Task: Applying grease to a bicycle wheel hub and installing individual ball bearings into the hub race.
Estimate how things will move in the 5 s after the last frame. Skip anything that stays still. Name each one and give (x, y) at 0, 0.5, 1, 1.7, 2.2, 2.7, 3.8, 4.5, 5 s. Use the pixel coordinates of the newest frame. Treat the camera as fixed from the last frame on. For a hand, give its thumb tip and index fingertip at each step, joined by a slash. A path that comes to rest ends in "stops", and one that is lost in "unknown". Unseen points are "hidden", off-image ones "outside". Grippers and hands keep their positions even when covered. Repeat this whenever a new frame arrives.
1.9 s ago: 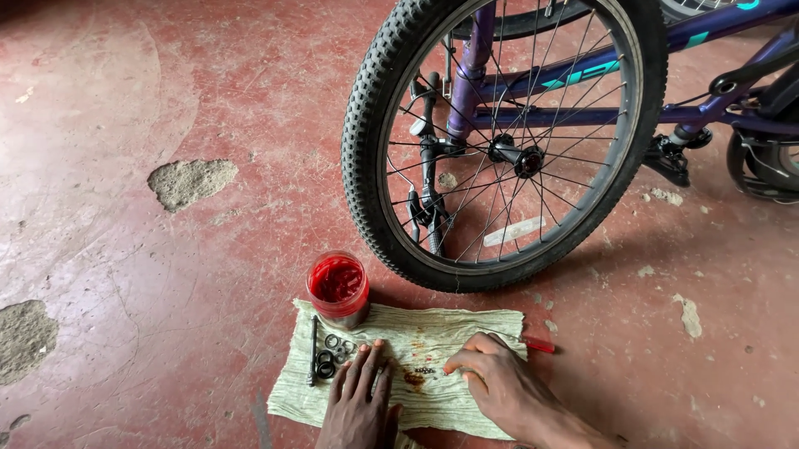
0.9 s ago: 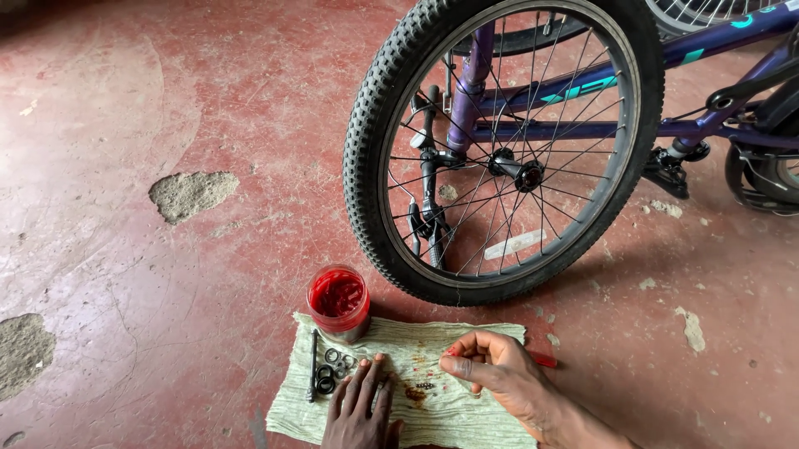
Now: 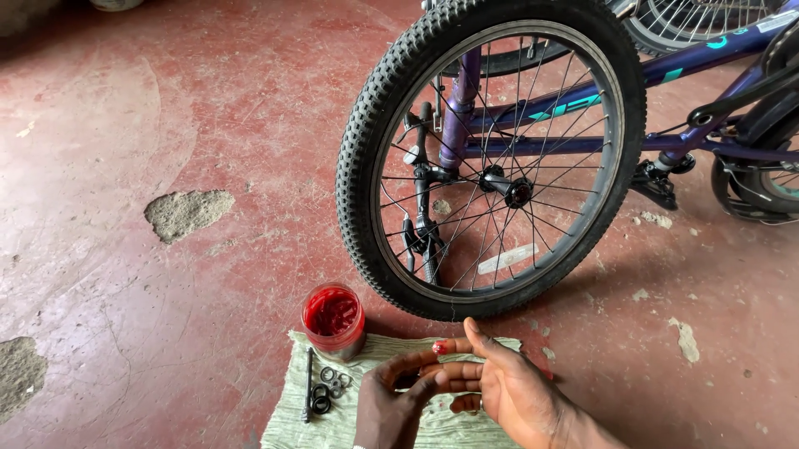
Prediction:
bicycle wheel with black knobby tire: (493, 157) (493, 157) (493, 157) (466, 179) (465, 172) (465, 168) (466, 178) (472, 163) (472, 163)
small steel ball bearing: (438, 347) (481, 332) (495, 307) (532, 229) (509, 197) hidden hidden hidden hidden
left hand: (441, 378)/(437, 363) (413, 412)/(419, 386) unknown
right hand: (478, 321)/(438, 350) (483, 348)/(477, 343) (503, 317)/(495, 312) (531, 254)/(527, 232) (512, 255)/(513, 196) (512, 273)/(506, 203) (430, 328)/(417, 294) (346, 391)/(332, 351) (328, 392)/(322, 335)

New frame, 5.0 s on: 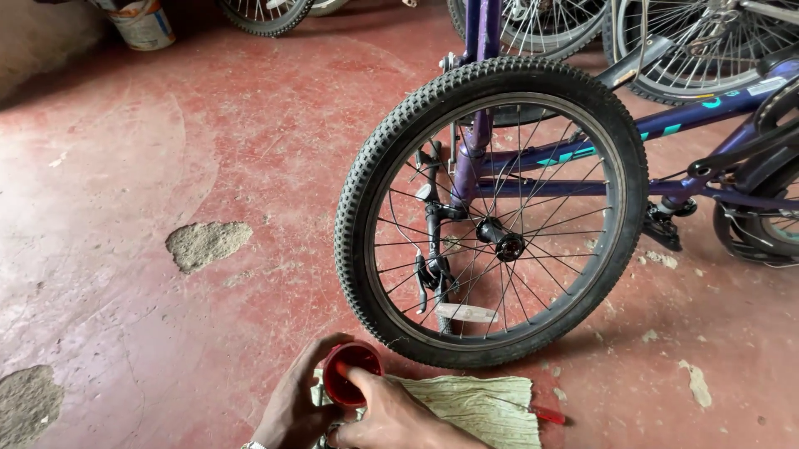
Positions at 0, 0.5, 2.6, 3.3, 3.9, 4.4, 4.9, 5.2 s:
bicycle wheel with black knobby tire: (492, 213) (492, 213) (525, 180) (471, 217) stops
jar of red grease: (352, 373) (372, 359) stops
left hand: (351, 418)/(348, 339) (352, 264)/(323, 235) (360, 229)/(369, 229) (363, 224)/(360, 217) (373, 297)/(361, 288) (370, 283)/(361, 268) stops
right hand: (343, 436)/(338, 375) (489, 375)/(492, 359) unknown

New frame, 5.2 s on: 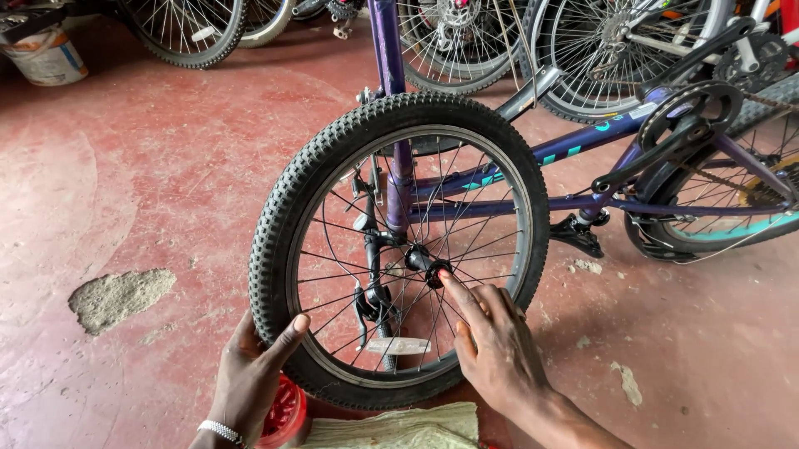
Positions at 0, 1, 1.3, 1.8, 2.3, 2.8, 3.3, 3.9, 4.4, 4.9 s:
right hand: (463, 325)/(445, 273) (456, 336)/(448, 273) (424, 345)/(443, 279) (422, 339)/(452, 273) (389, 329)/(440, 276) (408, 351)/(431, 281) (404, 344)/(446, 275) (394, 344)/(453, 279) (435, 342)/(429, 296) (402, 350)/(443, 278)

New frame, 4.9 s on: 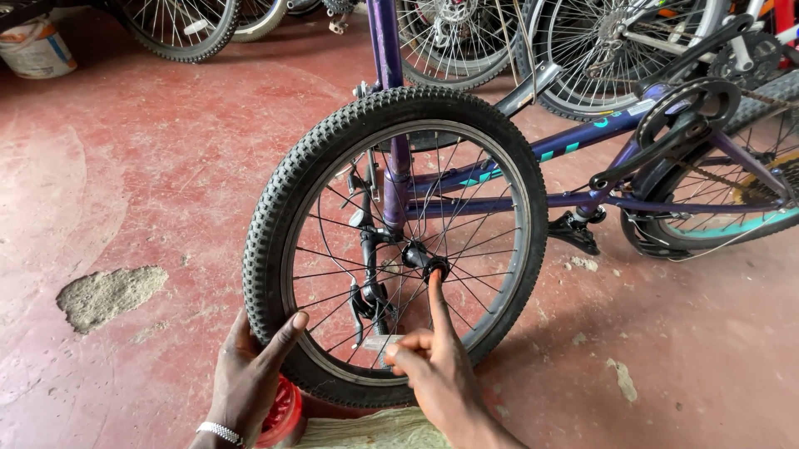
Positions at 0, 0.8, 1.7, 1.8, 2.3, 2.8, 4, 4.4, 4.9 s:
bicycle wheel with black knobby tire: (397, 247) (391, 250) (421, 269) (431, 278) (554, 266) (540, 344) (424, 231) stops
jar of red grease: (282, 413) (282, 413) (282, 413) (282, 413) (282, 413) (282, 413) (282, 413) (285, 391) (302, 405)
left hand: (301, 320)/(291, 309) (298, 324)/(288, 313) (221, 297)/(298, 350) (232, 306)/(315, 366) (318, 307)/(351, 329) (338, 368)/(334, 295) (240, 324)/(242, 323) (248, 360)/(285, 413) (263, 391)/(314, 404)
right hand: (398, 348)/(439, 276) (387, 334)/(443, 271) (601, 230)/(555, 247) (632, 235)/(576, 254) (711, 280)/(669, 283) (699, 267)/(659, 288) (554, 267)/(587, 229) (379, 386)/(366, 362) outside/(304, 402)

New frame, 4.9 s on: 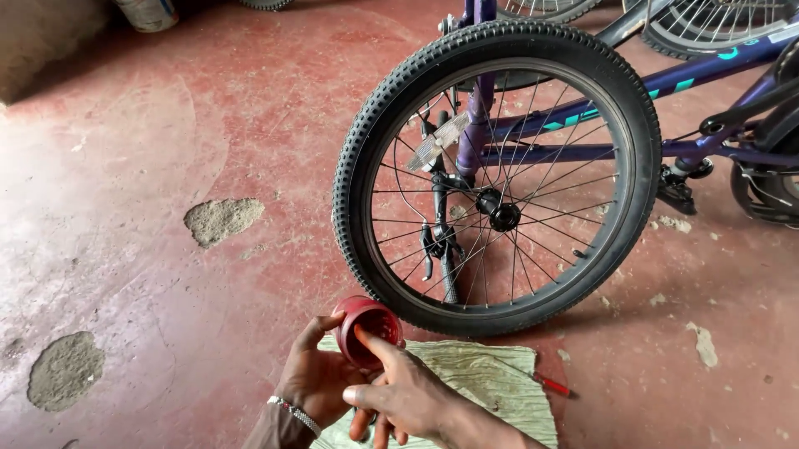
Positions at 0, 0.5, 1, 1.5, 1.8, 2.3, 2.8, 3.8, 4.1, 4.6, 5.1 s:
jar of red grease: (368, 331) (372, 335) (359, 331) (341, 307) (341, 307) (348, 315) (348, 341) (356, 326) (338, 302) stops
left hand: (334, 316)/(377, 334) (339, 324)/(377, 347) (325, 313)/(366, 340) (393, 365)/(390, 364) (348, 380)/(350, 375) (317, 299)/(364, 331) (315, 334)/(359, 342) (311, 315)/(365, 334) (341, 346)/(377, 352) (436, 423)/(434, 398) (428, 442)/(423, 435)
right hand: (355, 392)/(369, 331) (353, 391)/(357, 351) (439, 350)/(430, 339) (496, 377)/(480, 359) (481, 371)/(469, 351) (356, 350)/(349, 306) (351, 416)/(337, 359) (431, 360)/(436, 332) (514, 377)/(519, 327) (499, 393)/(502, 339) (498, 386)/(500, 339)

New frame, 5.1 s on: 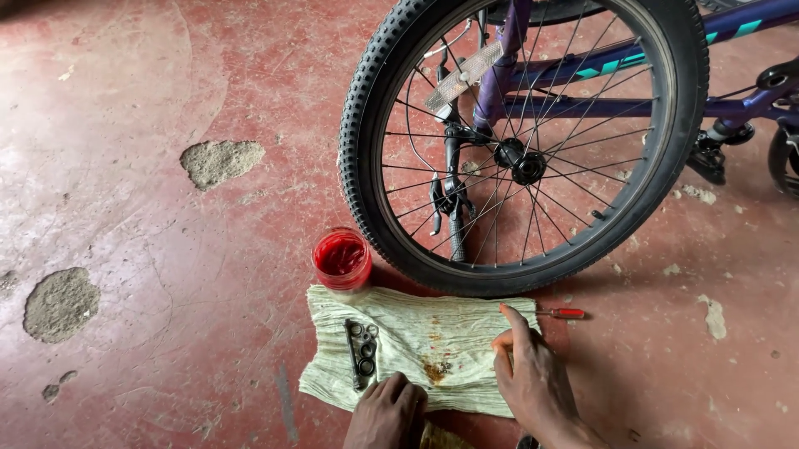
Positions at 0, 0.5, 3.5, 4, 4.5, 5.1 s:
bicycle wheel with black knobby tire: (523, 128) (523, 128) (523, 128) (523, 128) (523, 128) (502, 160)
small steel ball bearing: hidden hidden hidden (451, 365) (459, 351) (529, 208)
left hand: (425, 403)/(420, 396) (438, 437)/(440, 418) unknown
right hand: (501, 353)/(507, 307) (501, 355)/(508, 310) (462, 409)/(448, 403) (473, 389)/(456, 374) (462, 363)/(460, 359) (525, 234)/(524, 215)

